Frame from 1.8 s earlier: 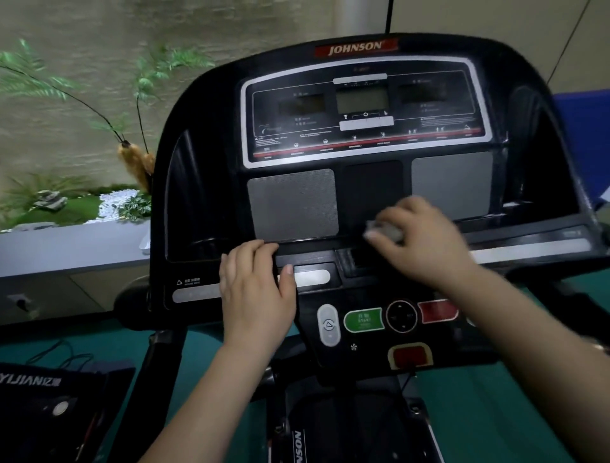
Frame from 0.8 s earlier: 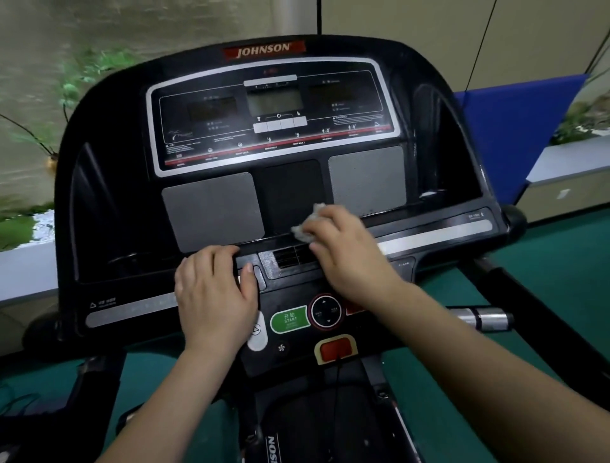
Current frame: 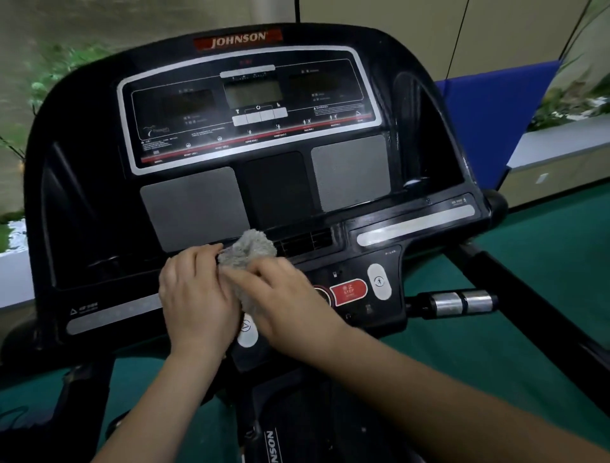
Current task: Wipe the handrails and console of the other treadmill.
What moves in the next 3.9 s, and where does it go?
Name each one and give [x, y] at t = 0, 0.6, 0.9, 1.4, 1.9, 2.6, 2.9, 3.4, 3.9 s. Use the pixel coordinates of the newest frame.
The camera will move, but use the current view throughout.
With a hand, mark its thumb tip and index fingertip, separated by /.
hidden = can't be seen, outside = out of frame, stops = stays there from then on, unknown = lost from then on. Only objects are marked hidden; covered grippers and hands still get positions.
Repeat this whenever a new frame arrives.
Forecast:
small gray cleaning cloth: [248, 252] [358, 249] [325, 273] [389, 274] [415, 285] [409, 310] [414, 304] [410, 304] [420, 300]
left hand: [220, 268]/[215, 250] [221, 268]/[216, 250] [221, 268]/[216, 251] [250, 267]/[246, 244] [283, 262]/[276, 235] stops
right hand: [253, 301]/[225, 268] [345, 281]/[346, 234] [334, 305]/[324, 269] [390, 298]/[390, 264] [411, 328]/[413, 286] [401, 342]/[400, 286] [422, 333]/[406, 279] [412, 323]/[406, 296] [414, 329]/[412, 292]

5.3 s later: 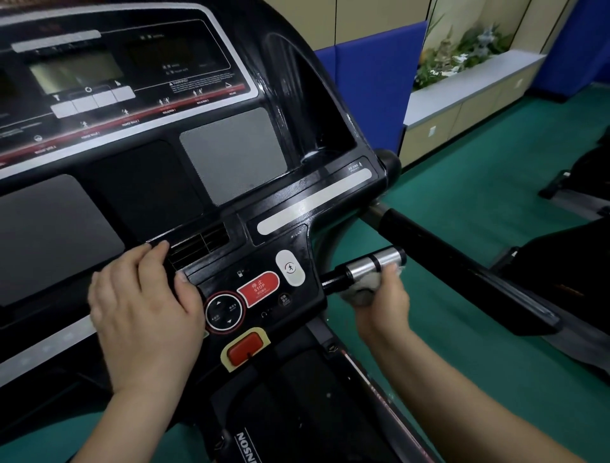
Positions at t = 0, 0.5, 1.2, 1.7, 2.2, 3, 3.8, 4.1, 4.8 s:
small gray cleaning cloth: [362, 288] [347, 302] [259, 169] [361, 124] [330, 78] outside [299, 44] [270, 38] [286, 77]
left hand: [174, 277]/[154, 249] [175, 280]/[153, 248] [182, 270]/[163, 245] [212, 234]/[191, 231] [211, 237]/[189, 231] [212, 239]/[195, 232] stops
right hand: [389, 265]/[373, 261] [368, 273]/[348, 281] [270, 201]/[262, 182] [369, 147]/[363, 127] [334, 101]/[331, 75] [223, 18]/[207, 0] [307, 51]/[305, 38] [283, 83]/[270, 42] [279, 65]/[285, 57]

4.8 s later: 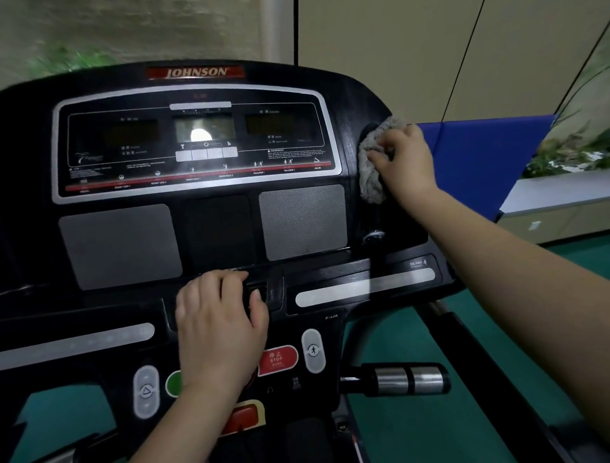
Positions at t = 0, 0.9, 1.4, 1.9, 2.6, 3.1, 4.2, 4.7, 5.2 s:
small gray cleaning cloth: [374, 160] [376, 233] [375, 233] [371, 231] [374, 231] [383, 232] [388, 213] [374, 233] [392, 234]
right hand: [370, 150]/[379, 143] [377, 234]/[368, 218] [376, 236]/[364, 223] [375, 225]/[379, 215] [382, 232]/[392, 219] [379, 239]/[394, 221] [379, 219]/[394, 179] [381, 238]/[365, 233] [396, 232]/[392, 231]

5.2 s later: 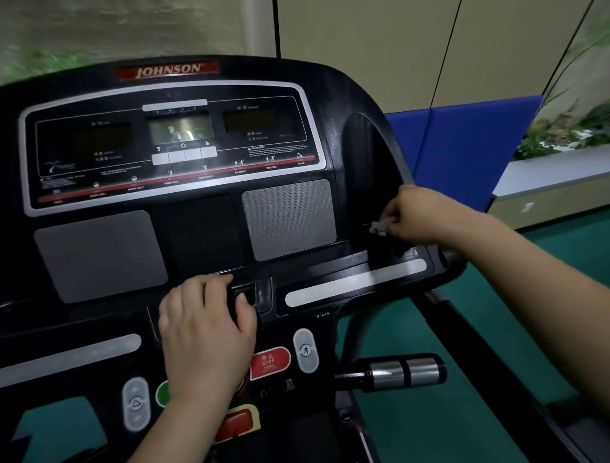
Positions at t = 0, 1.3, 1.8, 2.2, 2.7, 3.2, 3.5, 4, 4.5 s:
small gray cleaning cloth: [381, 226] [433, 270] [452, 291] [455, 313] [430, 298] [480, 306] [457, 331] [433, 291] [468, 341]
left hand: [235, 301]/[223, 285] [240, 300]/[224, 283] [251, 293]/[242, 275] [342, 286]/[338, 267] [350, 287]/[338, 268] [351, 288]/[338, 268] [350, 289]/[337, 267] [348, 289]/[337, 266] [345, 289]/[337, 266]
right hand: [385, 224]/[381, 223] [443, 281]/[439, 257] [450, 294]/[448, 292] [463, 323]/[456, 312] [434, 299]/[436, 287] [496, 301]/[480, 301] [453, 346]/[475, 326] [417, 295]/[441, 301] [467, 354]/[486, 343]

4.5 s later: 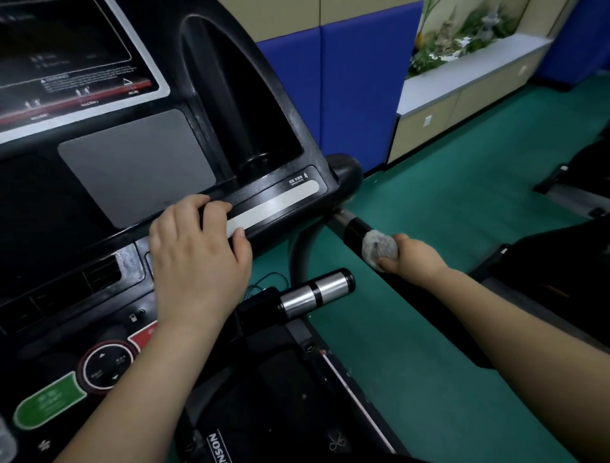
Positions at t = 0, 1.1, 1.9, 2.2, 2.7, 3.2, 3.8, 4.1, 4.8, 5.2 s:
small gray cleaning cloth: [378, 248] [420, 293] [372, 250] [457, 270] [481, 313] [427, 293] [411, 295] [361, 246] [384, 278] [398, 296]
left hand: [233, 231]/[217, 208] [315, 306]/[309, 279] [318, 304]/[312, 276] [315, 306]/[312, 275] [315, 305]/[314, 271] [337, 310]/[337, 279] [424, 299]/[402, 280] [379, 251]/[362, 239] unknown
right hand: [378, 260]/[393, 245] [423, 298]/[440, 289] [375, 257]/[381, 232] [458, 276]/[456, 248] [489, 316]/[474, 313] [431, 302]/[419, 280] [460, 297]/[452, 294] [460, 295]/[451, 293] stops

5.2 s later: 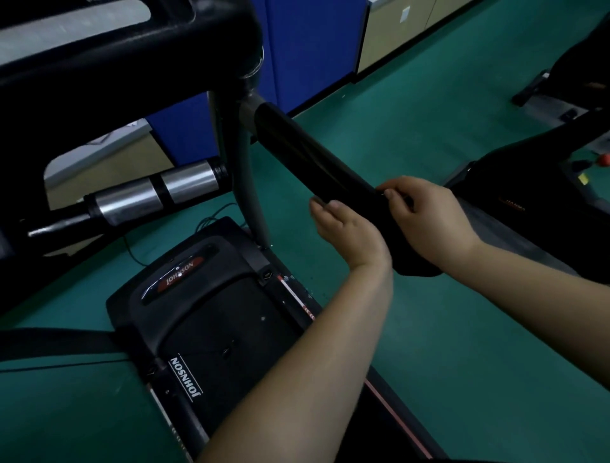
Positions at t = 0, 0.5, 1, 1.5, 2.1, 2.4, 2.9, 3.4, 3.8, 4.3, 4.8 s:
small gray cleaning cloth: [320, 202] [423, 298] [390, 175] [392, 172] [422, 220] [366, 180] [287, 119] [381, 213] [472, 204] [410, 245] [357, 203]
left hand: [328, 204]/[314, 200] [376, 240]/[373, 226] [368, 102]/[367, 98] [385, 200]/[342, 172] [406, 220]/[370, 208] [399, 220]/[364, 208] [396, 226]/[369, 207] [397, 225]/[368, 207] [384, 234]/[375, 218] [384, 277]/[381, 255] [395, 277]/[403, 253]
right hand: [389, 189]/[376, 189] [388, 189]/[376, 190] [409, 127]/[376, 125] [400, 148]/[384, 141] [432, 224]/[406, 208] [377, 174]/[351, 158] [299, 108]/[279, 99] [390, 204]/[365, 193] [484, 180]/[459, 163] [434, 248]/[401, 259] [358, 190]/[341, 199]

